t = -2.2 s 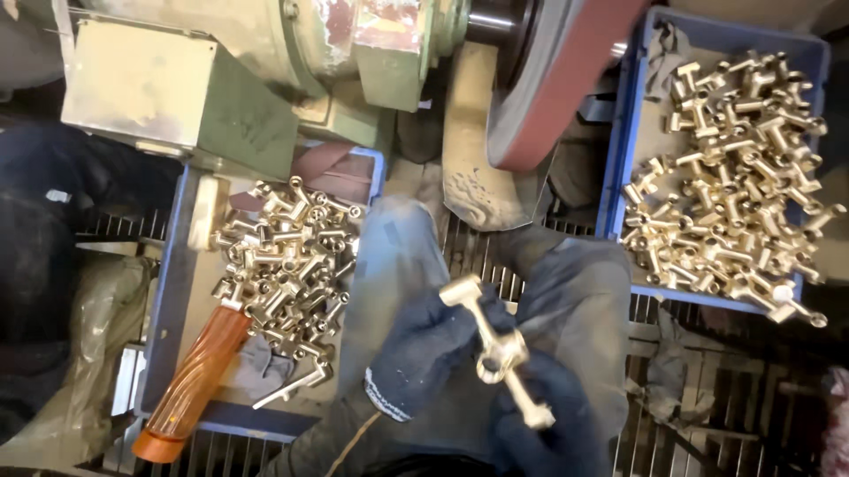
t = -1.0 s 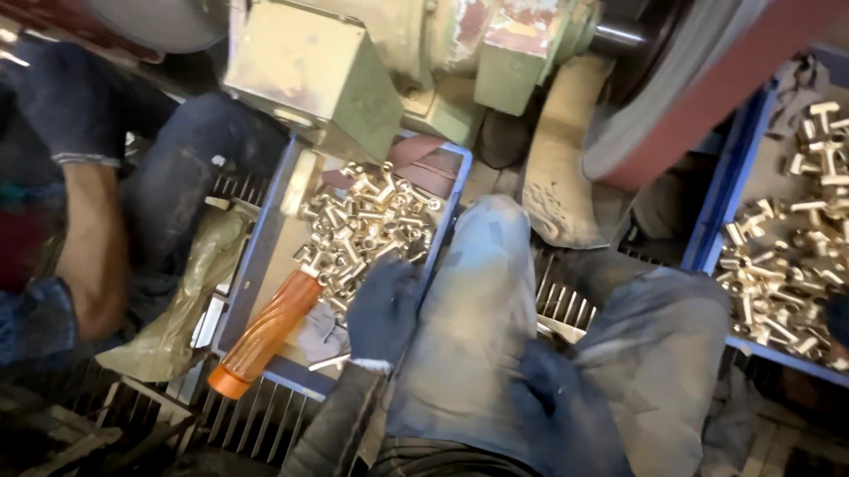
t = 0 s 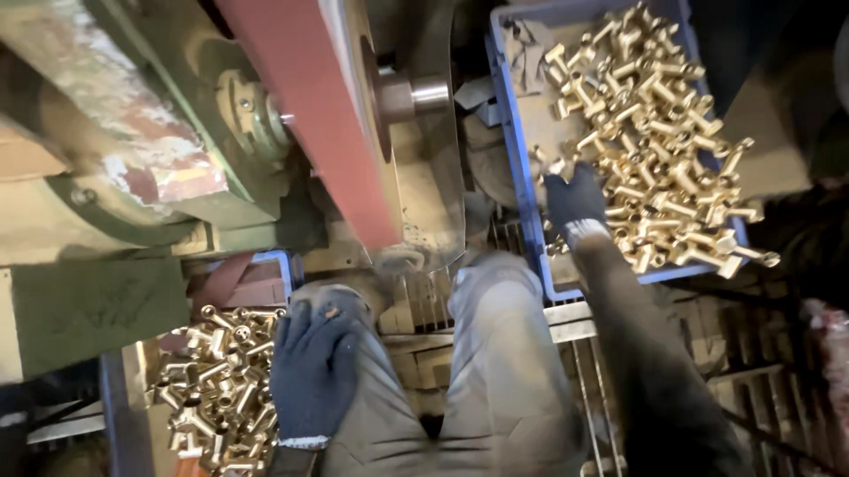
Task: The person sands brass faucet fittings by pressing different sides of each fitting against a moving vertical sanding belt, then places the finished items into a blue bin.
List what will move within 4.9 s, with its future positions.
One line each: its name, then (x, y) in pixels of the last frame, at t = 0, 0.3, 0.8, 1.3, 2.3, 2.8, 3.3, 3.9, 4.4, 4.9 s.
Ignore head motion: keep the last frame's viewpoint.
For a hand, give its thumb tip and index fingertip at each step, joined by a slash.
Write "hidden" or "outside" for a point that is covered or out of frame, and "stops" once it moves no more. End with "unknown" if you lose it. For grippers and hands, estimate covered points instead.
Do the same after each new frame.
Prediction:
brass faucet fitting: (560, 170) (537, 387) (431, 397) (408, 293) (399, 294) (400, 282) (432, 335) (433, 243) (413, 343) (408, 279)
left hand: (350, 338)/(348, 321) (426, 406)/(429, 366) (388, 407)/(396, 376) (391, 265)/(393, 259) (379, 260)/(385, 256) (384, 251)/(392, 245) (402, 333)/(405, 312) (403, 251)/(408, 237) (371, 338)/(378, 310) (389, 263)/(401, 263)
right hand: (548, 176)/(571, 162) (544, 417)/(522, 397) (416, 422)/(415, 403) (379, 321)/(370, 282) (371, 310)/(362, 284) (378, 303)/(369, 279) (420, 343)/(417, 302) (429, 247)/(422, 229) (405, 366)/(389, 327) (381, 291)/(377, 279)

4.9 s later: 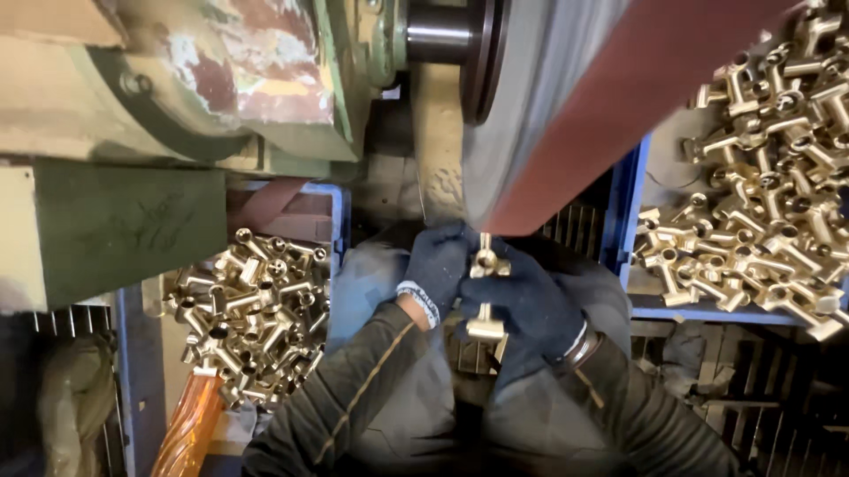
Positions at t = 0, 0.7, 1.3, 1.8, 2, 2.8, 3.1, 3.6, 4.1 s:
brass faucet fitting: (486, 269) (483, 294) (481, 270) (524, 347) (531, 272) (513, 411) (482, 413) (485, 295) (492, 316)
left hand: (466, 244)/(479, 247) (472, 259)/(482, 244) (467, 236)/(480, 234) (500, 340)/(504, 322) (498, 278)/(506, 269) (444, 419)/(458, 376) (466, 389)/(483, 358) (475, 251)/(481, 251) (478, 277)/(491, 264)
right hand: (471, 289)/(463, 269) (459, 324)/(456, 283) (472, 281)/(458, 267) (522, 353)/(536, 311) (536, 290)/(534, 245) (495, 424)/(490, 394) (458, 431)/(453, 399) (463, 315)/(451, 271) (471, 324)/(462, 297)

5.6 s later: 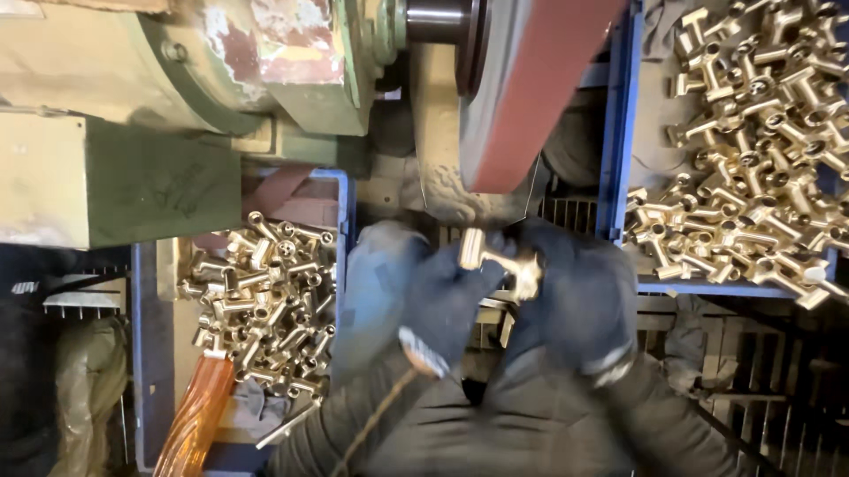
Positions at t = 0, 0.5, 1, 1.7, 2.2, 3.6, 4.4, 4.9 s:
brass faucet fitting: (520, 272) (522, 209) (494, 305) (483, 224) (477, 251) (519, 215) (306, 360) hidden
left hand: (495, 267)/(498, 251) (492, 200)/(505, 189) (486, 286)/(489, 256) (472, 218)/(475, 217) (466, 219)/(474, 209) (490, 212)/(494, 207) (290, 380)/(284, 352) (307, 338)/(298, 317)
right hand: (518, 283)/(532, 233) (519, 213)/(515, 199) (472, 330)/(473, 281) (462, 231)/(456, 222) (452, 274)/(449, 238) (526, 226)/(528, 199) (449, 397)/(471, 337) (579, 318)/(582, 303)

